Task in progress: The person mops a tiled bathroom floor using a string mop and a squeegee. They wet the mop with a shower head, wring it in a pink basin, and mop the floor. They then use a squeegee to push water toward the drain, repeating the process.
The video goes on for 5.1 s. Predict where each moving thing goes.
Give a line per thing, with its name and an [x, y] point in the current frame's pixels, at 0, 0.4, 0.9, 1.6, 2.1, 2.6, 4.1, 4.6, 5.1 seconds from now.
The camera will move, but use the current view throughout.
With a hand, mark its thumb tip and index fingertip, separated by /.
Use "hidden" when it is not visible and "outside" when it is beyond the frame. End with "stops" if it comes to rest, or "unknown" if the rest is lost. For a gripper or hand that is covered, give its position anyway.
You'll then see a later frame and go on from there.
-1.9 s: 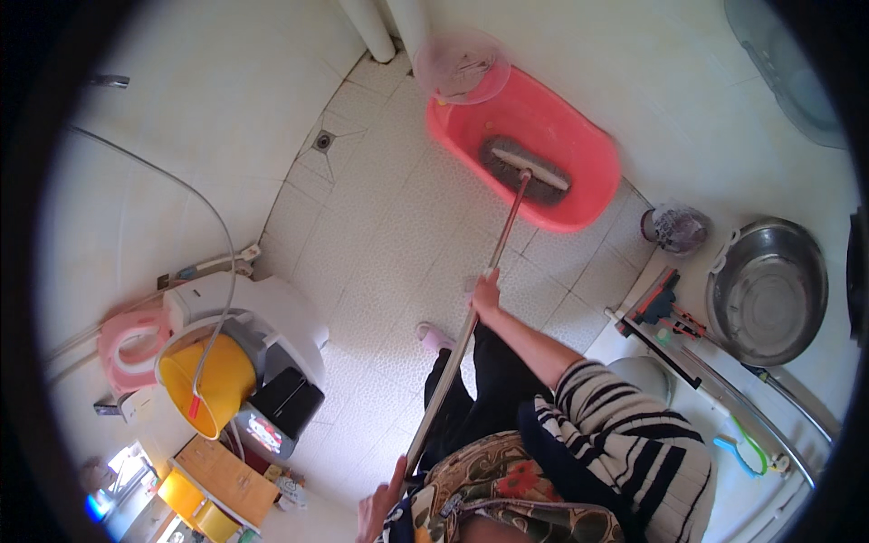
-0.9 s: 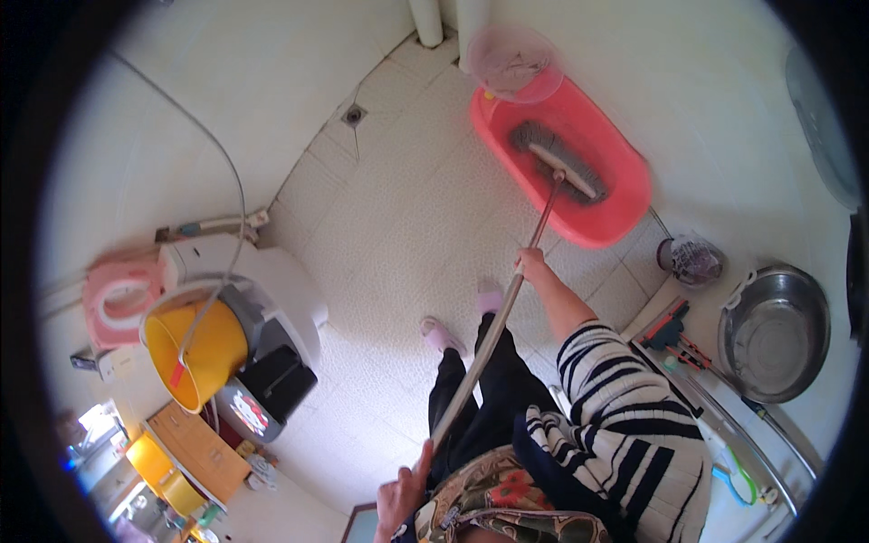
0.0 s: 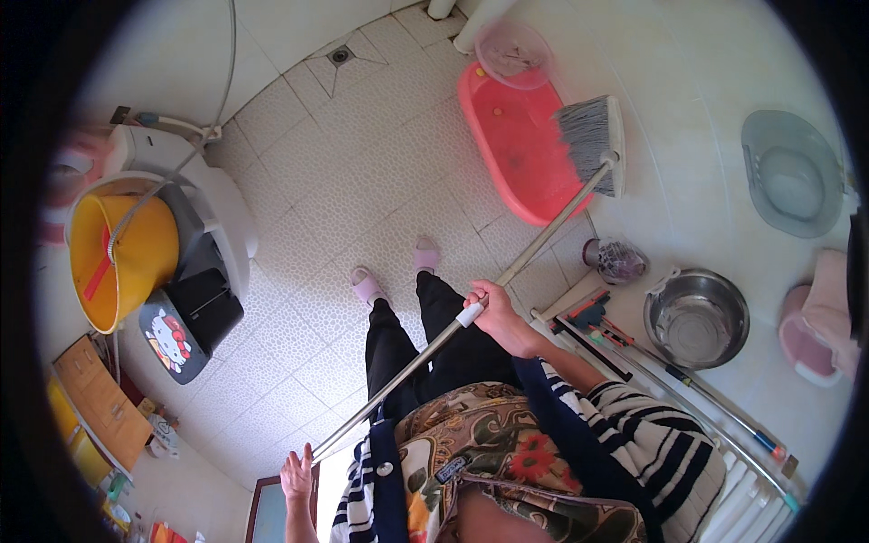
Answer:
grey-bristled broom with metal handle: [501, 281] [512, 274] [490, 231] [499, 211] [487, 172] [602, 159] [633, 125] stops
teal and orange squeegee mop: [675, 372] [675, 372] [675, 372] [675, 372] [675, 372] [675, 372] [675, 372] [675, 372] [689, 391]
left hand: [301, 461]/[305, 444] [304, 453]/[308, 436] [335, 472]/[348, 434] [397, 402]/[407, 348] [373, 269]/[420, 212] [397, 256]/[413, 231] [384, 280]/[402, 231] [492, 259]/[531, 244] [570, 301]/[591, 287]
right hand: [474, 279]/[485, 290] [484, 271]/[495, 280] [470, 236]/[465, 244] [488, 194]/[487, 198] [476, 166]/[471, 167] [617, 145]/[613, 147] [570, 203]/[568, 199] [678, 386]/[676, 381] [704, 393]/[698, 403]

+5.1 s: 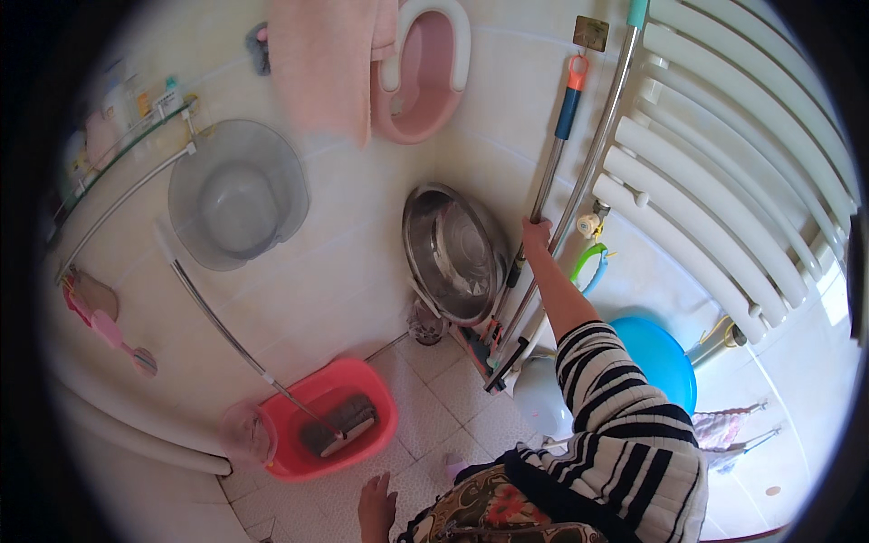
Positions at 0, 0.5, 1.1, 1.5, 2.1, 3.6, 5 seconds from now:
teal and orange squeegee mop: [530, 233] [533, 230] [497, 320] [449, 337] [526, 538] outside outside
left hand: [396, 494]/[385, 474] [393, 484]/[389, 465] [333, 471]/[337, 451] [368, 403]/[377, 368] outside outside [620, 516]/[621, 503]
right hand: [524, 221]/[539, 220] [528, 215]/[539, 214] [502, 288]/[512, 289] [444, 354]/[447, 348] [537, 509]/[545, 512] outside outside

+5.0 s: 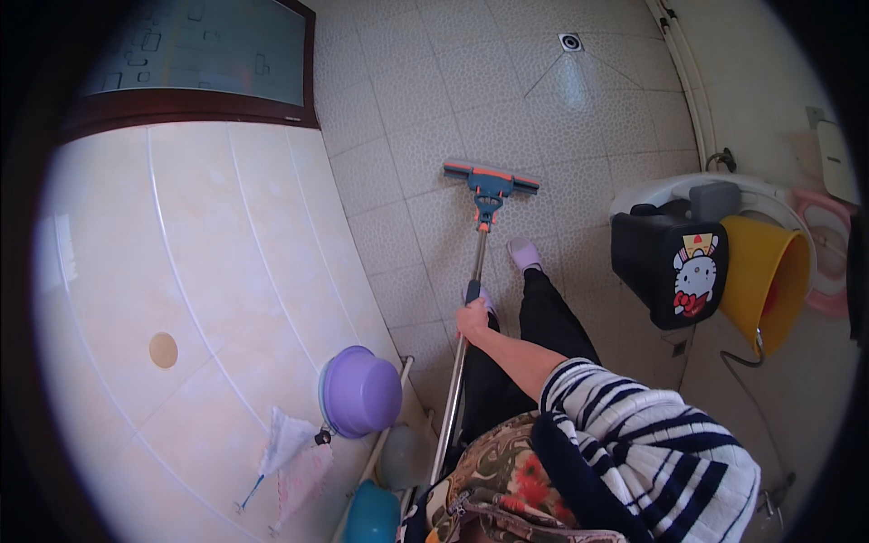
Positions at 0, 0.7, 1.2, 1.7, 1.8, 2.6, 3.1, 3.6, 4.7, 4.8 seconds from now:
teal and orange squeegee mop: [471, 299] [453, 329] [564, 353] [556, 357] [556, 360] [571, 446] [588, 454] [604, 472] stops
left hand: [434, 507]/[421, 495] [359, 467]/[352, 450] [463, 442]/[463, 421] [422, 392]/[447, 360] [470, 360]/[489, 332] [576, 455]/[586, 440] [584, 495]/[600, 480] [621, 523]/[625, 504] [624, 529]/[629, 508] [624, 529]/[629, 509]
right hand: [462, 311]/[471, 307] [429, 321]/[436, 321] [545, 334]/[542, 336] [558, 349]/[549, 349] [564, 351]/[553, 348] [568, 421]/[564, 421] [580, 421]/[575, 420] [595, 431]/[594, 433] stops

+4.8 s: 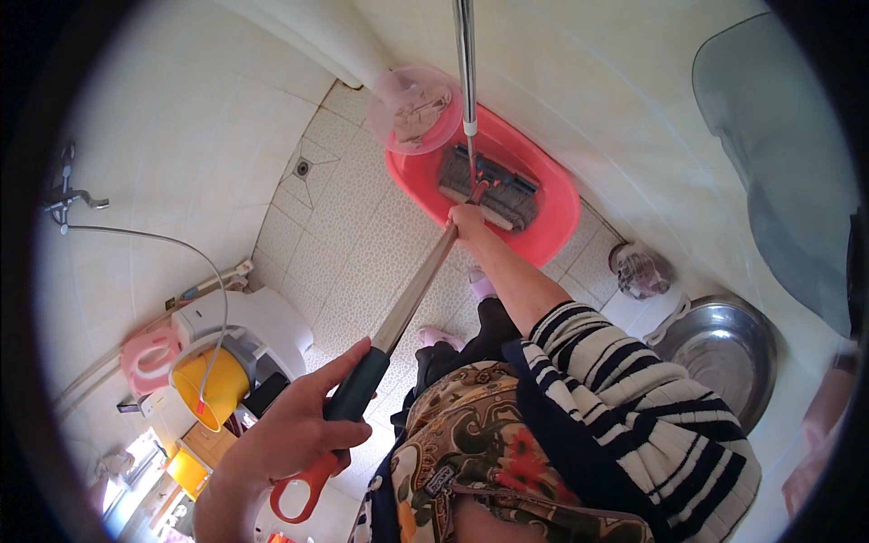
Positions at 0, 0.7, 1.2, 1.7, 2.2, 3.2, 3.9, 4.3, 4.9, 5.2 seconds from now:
teal and orange squeegee mop: [455, 227] [453, 232] [444, 274] [454, 239] [450, 276] [445, 303] [417, 372] [432, 356] [448, 358] [461, 358]
left hand: [368, 442]/[366, 350] [374, 442]/[371, 353] [350, 492]/[346, 416] [363, 446]/[365, 364] [359, 495]/[361, 419] [376, 494]/[359, 429] [344, 514]/[333, 490] [380, 476]/[373, 466] [367, 526]/[363, 511] [378, 532]/[375, 522]
right hand: [449, 211]/[451, 211] [449, 215]/[452, 215] [444, 239]/[446, 240] [451, 224]/[455, 222] [446, 246]/[453, 241] [447, 268]/[451, 270] [414, 349]/[424, 346] [428, 332]/[431, 335] [512, 235]/[517, 229] [513, 209]/[508, 218]

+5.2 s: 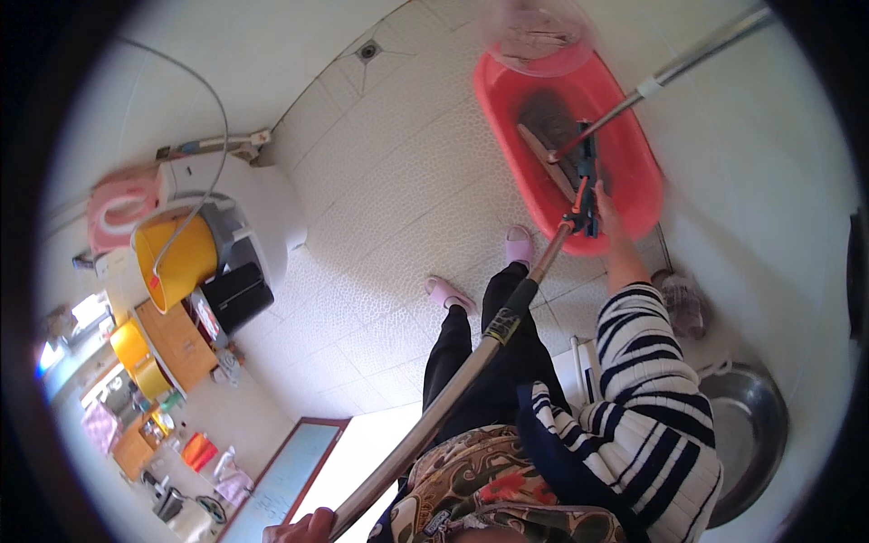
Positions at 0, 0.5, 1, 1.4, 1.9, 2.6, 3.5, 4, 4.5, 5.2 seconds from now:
teal and orange squeegee mop: [502, 326] [517, 363] [521, 376] [524, 376] [526, 372] [528, 372] [365, 451] [355, 423] [344, 403] [279, 409]
left hand: [324, 526]/[322, 510] [378, 533]/[378, 525] [354, 526]/[358, 517] [362, 524]/[361, 524] [376, 529]/[374, 527] [377, 535]/[375, 531] [294, 528]/[285, 531] [408, 507]/[408, 511] [403, 454]/[415, 447] [289, 443]/[296, 442]
right hand: [598, 182]/[586, 189] [641, 210]/[634, 211] [662, 272]/[655, 275] [664, 265]/[656, 266] [655, 223]/[648, 226] [661, 229]/[651, 228] [447, 325]/[455, 336] [368, 407]/[372, 402] [376, 413]/[375, 403] [305, 406]/[306, 399]

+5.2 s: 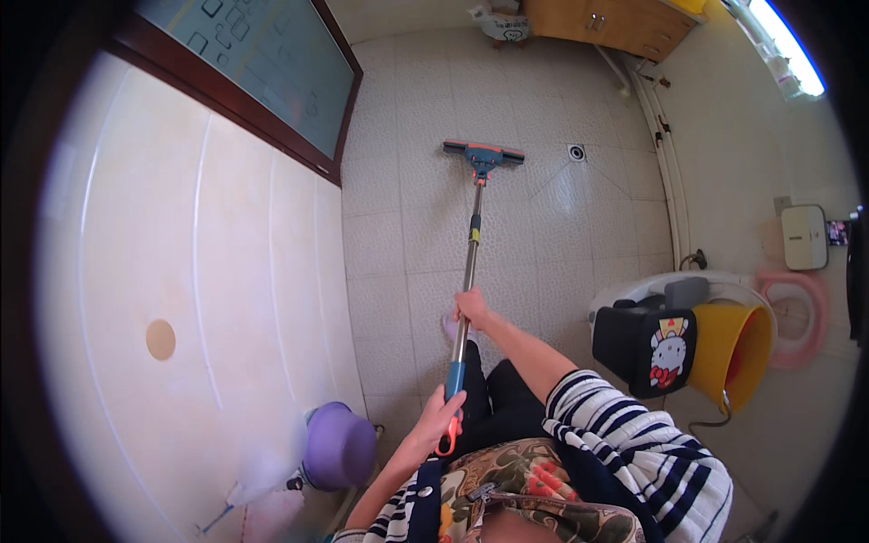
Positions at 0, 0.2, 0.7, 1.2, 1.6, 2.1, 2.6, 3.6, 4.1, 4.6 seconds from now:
teal and orange squeegee mop: [471, 261] [475, 201] [455, 62] [447, 46] [431, 73] [386, 39] [375, 36] [411, 35] [377, 61] outside
left hand: [464, 393]/[459, 397] [482, 322]/[476, 328] [471, 111]/[463, 119] [454, 84]/[447, 90] [418, 135]/[401, 135] [363, 75]/[359, 82] [357, 59]/[354, 66] [366, 61]/[361, 68] [283, 101]/[282, 108] outside
right hand: [455, 297]/[461, 294] [466, 241]/[469, 244] [451, 97]/[453, 102] [442, 74]/[449, 76] [417, 112]/[427, 111] [377, 69]/[386, 68] [366, 62]/[377, 63] [403, 53]/[416, 51] [362, 69]/[370, 77] [407, 11]/[407, 11]

